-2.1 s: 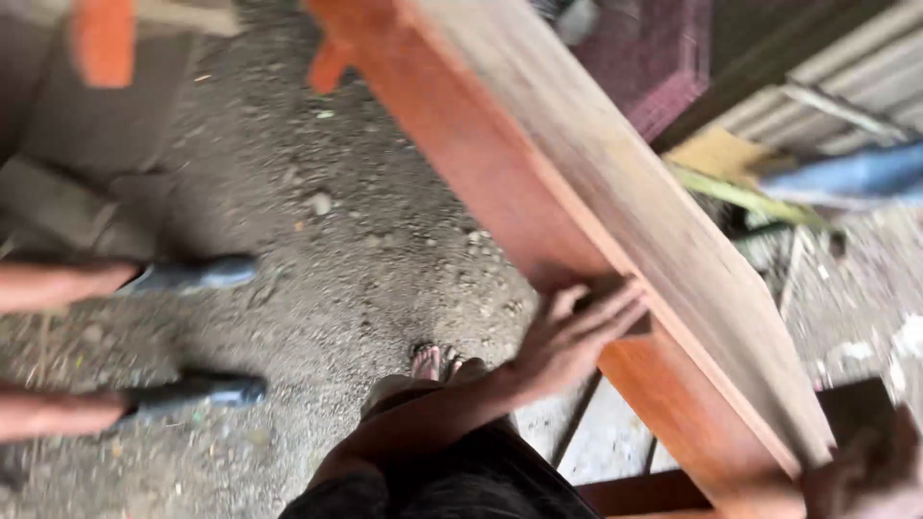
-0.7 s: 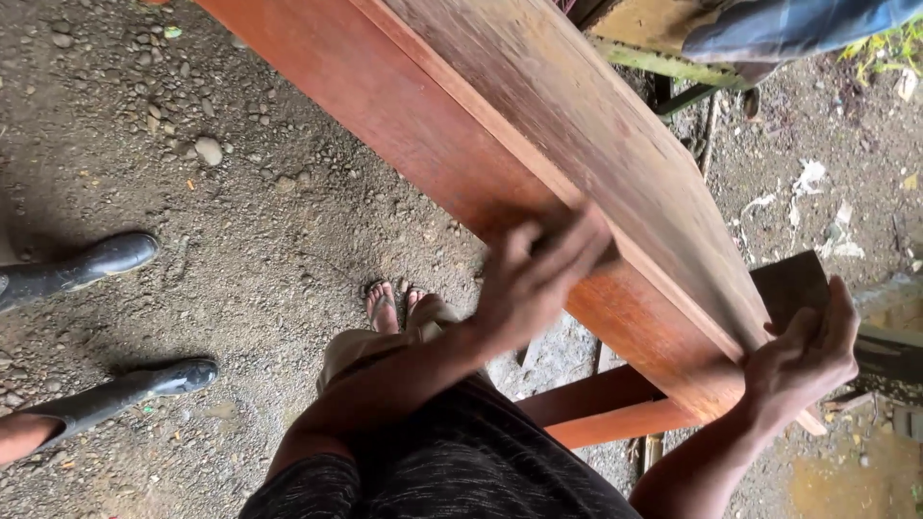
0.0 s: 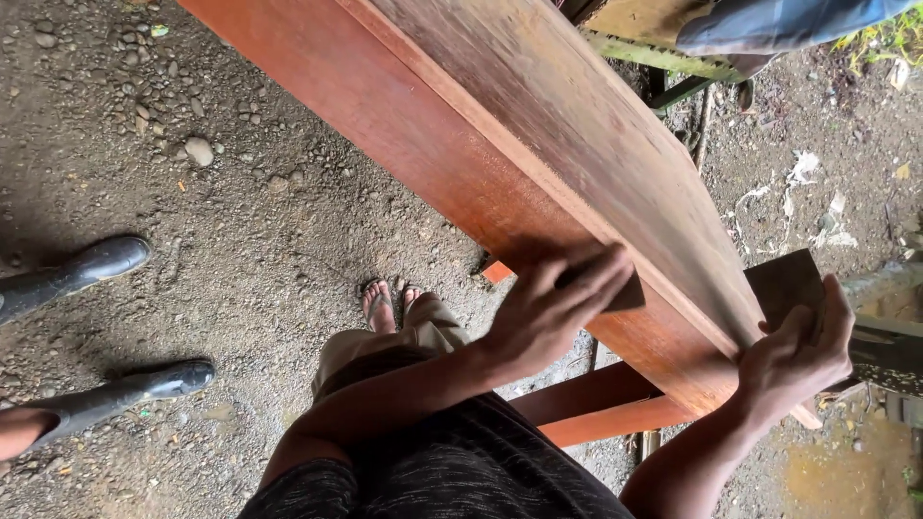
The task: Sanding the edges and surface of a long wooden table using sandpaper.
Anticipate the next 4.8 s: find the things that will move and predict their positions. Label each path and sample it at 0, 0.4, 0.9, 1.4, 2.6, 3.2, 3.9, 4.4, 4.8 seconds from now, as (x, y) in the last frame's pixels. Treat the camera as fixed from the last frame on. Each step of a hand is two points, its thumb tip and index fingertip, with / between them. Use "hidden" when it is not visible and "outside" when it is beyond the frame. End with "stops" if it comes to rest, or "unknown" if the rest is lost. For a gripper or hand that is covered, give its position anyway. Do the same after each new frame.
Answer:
folded brown sandpaper: (620, 291) (616, 291) (564, 225) (581, 247) (526, 182) (546, 224) (483, 215) (536, 205) (530, 201)
left hand: (567, 283)/(620, 262) (565, 281)/(615, 260) (530, 241)/(566, 207) (525, 249)/(570, 208) (500, 208)/(525, 166) (514, 234)/(536, 197) (489, 234)/(497, 186) (507, 228)/(520, 173) (493, 208)/(523, 169)

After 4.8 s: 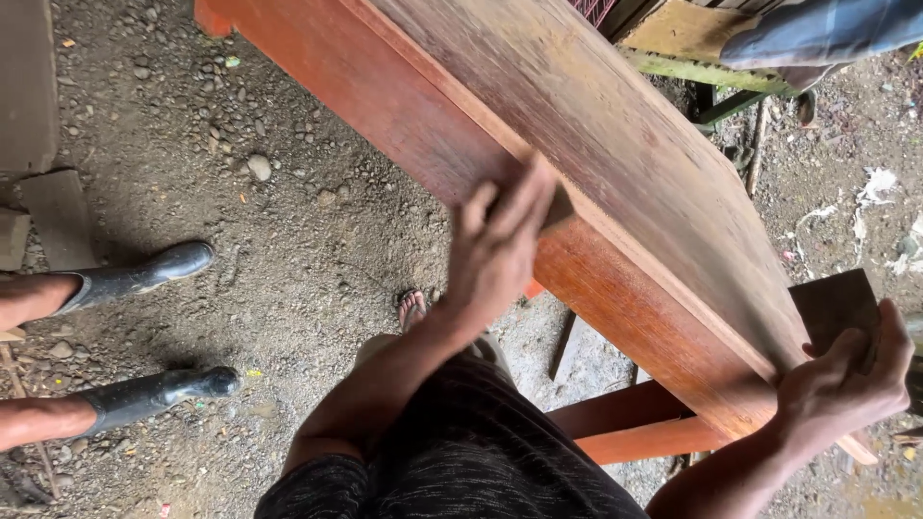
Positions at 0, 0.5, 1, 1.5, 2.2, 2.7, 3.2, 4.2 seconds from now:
folded brown sandpaper: (555, 206) (582, 232) (580, 229) (609, 254) (607, 258) (598, 259) (635, 280) (607, 266)
flat dark rectangular scraper sheet: (835, 307) (841, 308) (847, 306) (856, 304) (856, 299) (840, 295) (827, 292) (828, 291)
left hand: (520, 213)/(549, 176) (536, 236)/(573, 194) (555, 248)/(583, 205) (580, 265)/(620, 234) (578, 266)/(612, 225) (587, 269)/(608, 236) (633, 304)/(637, 248) (575, 266)/(612, 230)
right hand: (866, 343)/(883, 299) (871, 343)/(890, 298) (877, 342)/(904, 300) (888, 339)/(901, 299) (884, 336)/(899, 296) (869, 330)/(878, 292) (855, 326)/(863, 289) (855, 326)/(864, 290)

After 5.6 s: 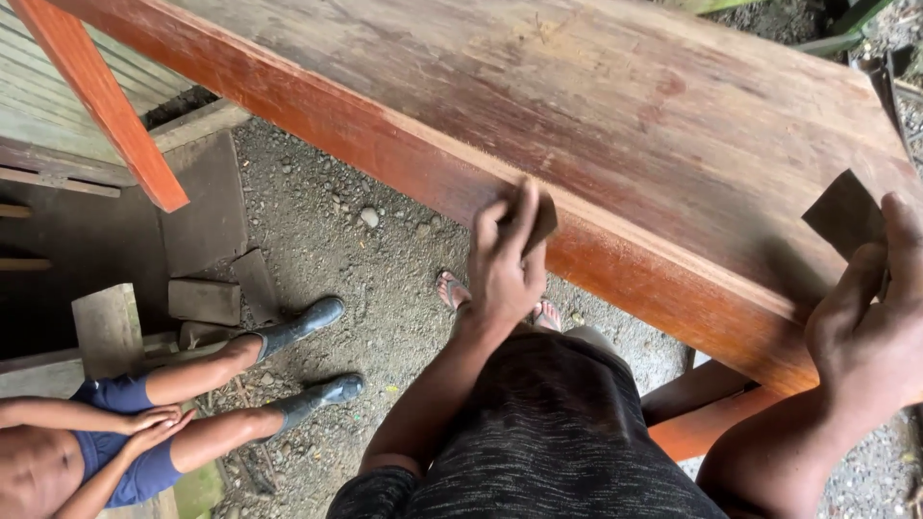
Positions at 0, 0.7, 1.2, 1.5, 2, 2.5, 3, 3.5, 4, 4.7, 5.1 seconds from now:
folded brown sandpaper: (541, 221) (532, 218) (593, 254) (546, 223) (538, 223) (553, 232) (579, 242) (588, 242) (587, 249) (598, 262) (567, 256)
left hand: (548, 243)/(535, 199) (544, 226)/(524, 190) (580, 253)/(573, 216) (549, 229)/(536, 193) (548, 237)/(530, 195) (563, 245)/(551, 210) (575, 250)/(576, 217) (581, 250)/(587, 219) (580, 253)/(587, 224) (586, 266)/(602, 236) (529, 250)/(582, 232)

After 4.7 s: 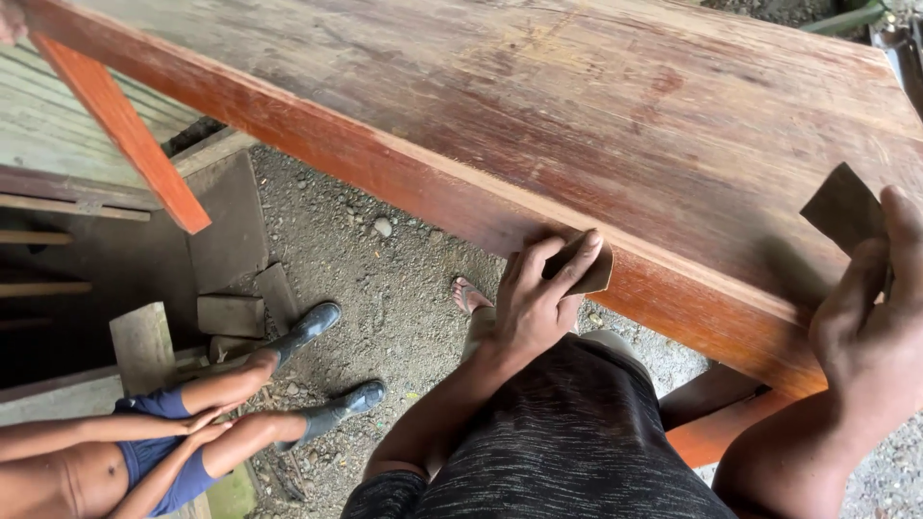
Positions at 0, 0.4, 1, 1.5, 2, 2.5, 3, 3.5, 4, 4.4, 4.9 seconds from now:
folded brown sandpaper: (590, 267) (560, 262) (573, 261) (603, 272) (557, 255) (532, 237) (548, 246) (564, 254) (579, 256) (638, 283) (651, 294)
flat dark rectangular scraper sheet: (844, 208) (837, 211) (844, 204) (844, 206) (855, 202) (847, 200) (846, 204) (857, 198) (853, 199) (868, 198) (864, 200)
left hand: (580, 271)/(591, 242) (525, 257)/(571, 238) (530, 229)/(592, 236) (567, 231)/(625, 250) (529, 221)/(582, 223) (506, 203)/(564, 211) (525, 210)/(586, 226) (545, 222)/(599, 235) (567, 222)/(616, 235) (621, 247)/(668, 255) (635, 258)/(680, 266)
right hand: (893, 243)/(891, 197) (883, 244)/(885, 199) (891, 241)/(888, 194) (895, 245)/(892, 197) (899, 247)/(898, 195) (892, 245)/(889, 192) (889, 242)/(888, 195) (901, 242)/(901, 190) (898, 239)/(900, 190) (908, 240)/(914, 192) (902, 239)/(909, 194)

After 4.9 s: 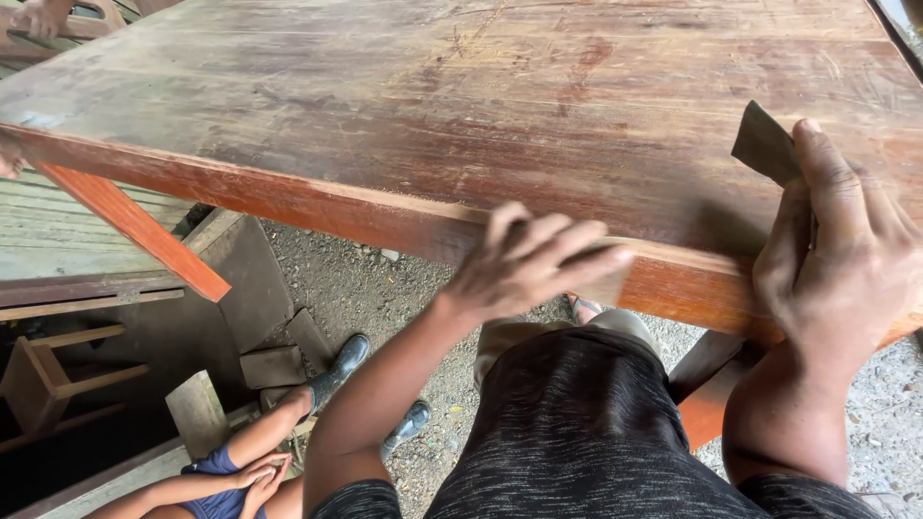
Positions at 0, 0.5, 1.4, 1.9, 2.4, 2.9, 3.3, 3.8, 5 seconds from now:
folded brown sandpaper: (600, 280) (662, 288) (435, 261) (434, 256) (407, 241) (449, 218) (431, 210) (365, 188) (474, 228)
flat dark rectangular scraper sheet: (766, 143) (758, 145) (746, 151) (752, 151) (757, 150) (762, 150) (749, 153) (754, 151) (758, 151)
left hand: (580, 246)/(616, 247) (634, 261)/(679, 255) (424, 256)/(443, 223) (391, 259)/(436, 210) (422, 245)/(386, 219) (456, 225)/(417, 201) (431, 222)/(398, 197) (392, 200)/(358, 184) (468, 241)/(441, 208)

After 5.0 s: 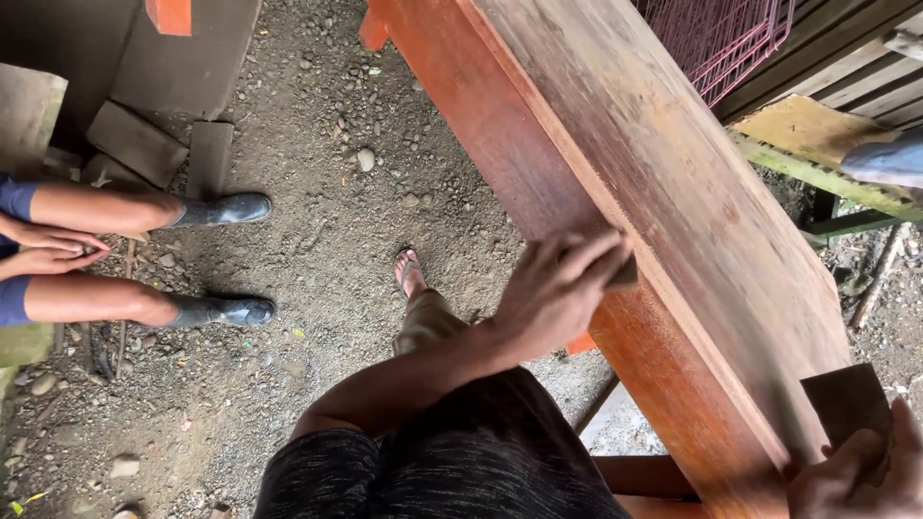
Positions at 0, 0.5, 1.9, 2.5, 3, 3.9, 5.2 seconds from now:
folded brown sandpaper: (620, 270) (603, 223) (622, 264) (617, 259) (638, 307) (613, 244) (568, 175)
left hand: (592, 269)/(619, 232) (589, 239)/(605, 203) (612, 276)/(630, 241) (616, 285)/(629, 248) (625, 298)/(644, 265) (606, 262)/(626, 224) (574, 200)/(575, 158)

